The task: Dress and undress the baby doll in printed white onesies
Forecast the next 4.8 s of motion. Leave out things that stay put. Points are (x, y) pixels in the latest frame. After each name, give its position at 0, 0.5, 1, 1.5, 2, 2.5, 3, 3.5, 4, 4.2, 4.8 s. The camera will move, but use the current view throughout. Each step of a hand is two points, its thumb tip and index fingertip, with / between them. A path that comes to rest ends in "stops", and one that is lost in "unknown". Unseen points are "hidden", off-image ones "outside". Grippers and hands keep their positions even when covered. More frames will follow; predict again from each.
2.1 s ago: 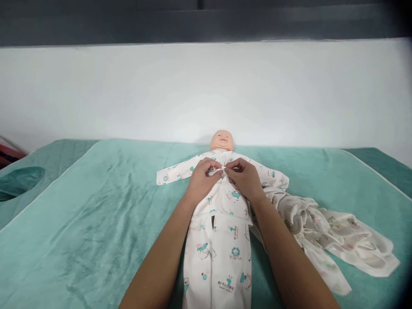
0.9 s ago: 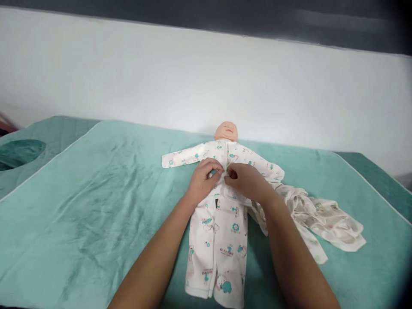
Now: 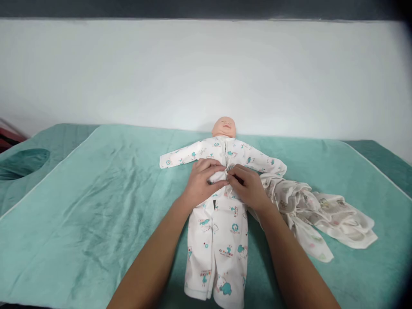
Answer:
baby doll: (221, 172) (221, 172) (221, 172) (221, 172) (221, 172) (221, 172) (221, 172) (221, 172) (221, 173) (224, 173) (230, 173)
white baby top with teal print: (224, 161) (223, 162) (222, 161) (223, 163) (221, 162) (192, 164) (190, 164) (202, 160) (193, 170) (194, 173) (197, 176)
left hand: (226, 181)/(227, 171) (220, 174)/(227, 172) (218, 172)/(225, 172) (212, 170)/(215, 171) (213, 171)/(210, 172) (162, 154)/(165, 164) (170, 160)/(168, 160) (193, 149)/(195, 147) (185, 149)/(187, 151) (182, 150)/(185, 149) (177, 161)/(182, 154)
right hand: (231, 176)/(230, 183) (230, 180)/(230, 184) (228, 175)/(228, 179) (238, 167)/(239, 172) (221, 180)/(229, 187) (255, 165)/(252, 171) (275, 178)/(274, 176) (196, 152)/(199, 150) (192, 158)/(191, 150) (195, 154)/(197, 147) (203, 147)/(203, 140)

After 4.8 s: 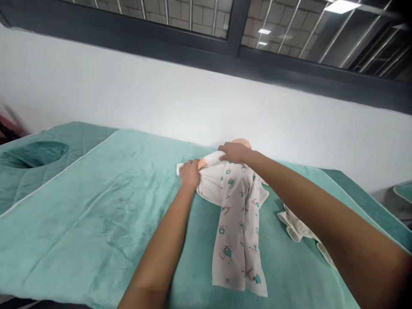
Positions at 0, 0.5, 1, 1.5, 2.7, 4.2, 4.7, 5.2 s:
baby doll: (239, 182) (235, 182) (232, 178) (234, 181) (221, 179) (225, 178) stops
white baby top with teal print: (210, 183) (207, 182) (256, 190) (255, 184) (249, 184) (261, 185) stops
white baby pants with teal print: (239, 225) (239, 225) (239, 225) (239, 225) (239, 225) (230, 218) (225, 218) (223, 225)
left hand: (194, 168)/(199, 162) (194, 168)/(191, 165) (212, 169)/(211, 159) (252, 172)/(249, 161) (242, 159)/(245, 155) (211, 176)/(205, 168) (211, 177)/(207, 166) (210, 185)/(208, 170)
right hand: (220, 158)/(219, 153) (220, 159)/(216, 153) (254, 174)/(255, 166) (260, 171)/(258, 172) (270, 171)/(273, 174) (242, 188)/(240, 172) (237, 186)/(238, 168) (236, 187)/(242, 183)

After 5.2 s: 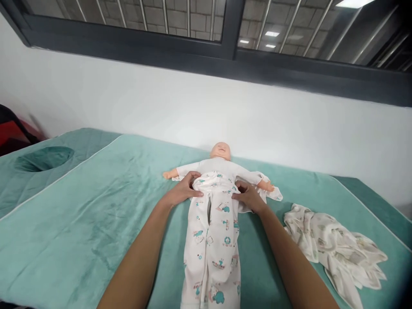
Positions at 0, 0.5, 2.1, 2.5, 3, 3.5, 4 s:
white baby pants with teal print: (212, 240) (215, 245) (220, 279) (224, 282) (224, 295) outside hidden

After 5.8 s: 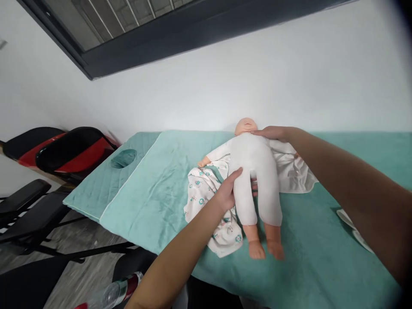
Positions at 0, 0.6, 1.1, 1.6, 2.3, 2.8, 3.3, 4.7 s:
baby doll: (252, 163) (174, 159) stops
white baby top with teal print: (291, 170) (291, 170) (291, 170) (262, 175) (277, 181) (272, 214) outside hidden
white baby pants with teal print: (211, 210) (211, 210) (211, 210) (229, 221) (248, 230) (251, 241) (220, 251) hidden
cream baby top with faint print: outside outside outside outside outside outside outside (403, 214)
left hand: (242, 170)/(254, 176) (161, 164)/(170, 170) (159, 176)/(155, 166) (223, 201)/(229, 196) (249, 214)/(254, 191) (250, 220)/(252, 199) (219, 241)/(215, 217) (205, 301)/(208, 292)
right hand: (255, 127)/(264, 138) (180, 136)/(188, 139) (222, 144)/(232, 148) (267, 197)/(266, 186) (290, 201)/(279, 194) (260, 229)/(259, 229) outside/(211, 225) outside

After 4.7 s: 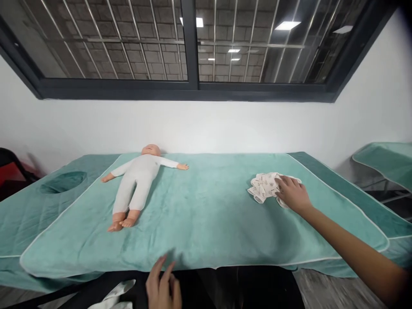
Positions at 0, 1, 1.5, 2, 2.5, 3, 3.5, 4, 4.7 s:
cream baby top with faint print: (270, 186) (206, 217) (185, 209) (181, 211) (204, 230) (201, 253) (221, 249) (217, 234) (226, 221)
left hand: (172, 277)/(175, 263) (215, 202)/(204, 187) (153, 211)/(139, 206) (195, 222)/(199, 217) (168, 211)/(173, 199) (210, 222)/(216, 208) (202, 221)/(207, 211) (174, 223)/(190, 206) (170, 194)/(169, 195)
right hand: (279, 191)/(275, 181) (212, 220)/(202, 209) (270, 204)/(260, 198) (222, 215)/(216, 211) (215, 250)/(218, 252) (207, 223)/(201, 217) (216, 219)/(218, 219) (239, 218)/(244, 216) (252, 186)/(260, 190)

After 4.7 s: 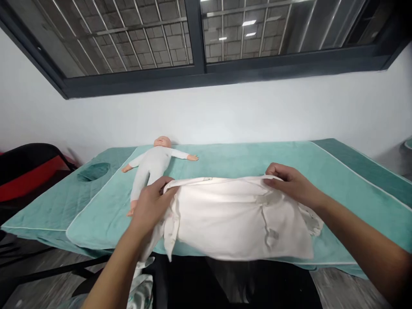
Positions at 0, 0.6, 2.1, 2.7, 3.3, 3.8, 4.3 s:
baby doll: (155, 164) (155, 164) (168, 163) (226, 179) (227, 181) (230, 177) (229, 181)
cream baby top with faint print: (232, 216) (216, 180) (200, 181) (200, 181) (197, 189) (202, 187) (197, 183)
left hand: (175, 186)/(175, 186) (197, 165)/(194, 164) (154, 164)/(160, 162) (218, 182)/(218, 178) (192, 173)/(196, 173) (196, 176)/(195, 173) (186, 164)/(186, 166)
right hand: (264, 180)/(273, 184) (232, 160)/(236, 160) (169, 141)/(172, 147) (221, 154)/(225, 150) (193, 184)/(192, 175) (196, 164)/(199, 161) (193, 171)/(197, 169)

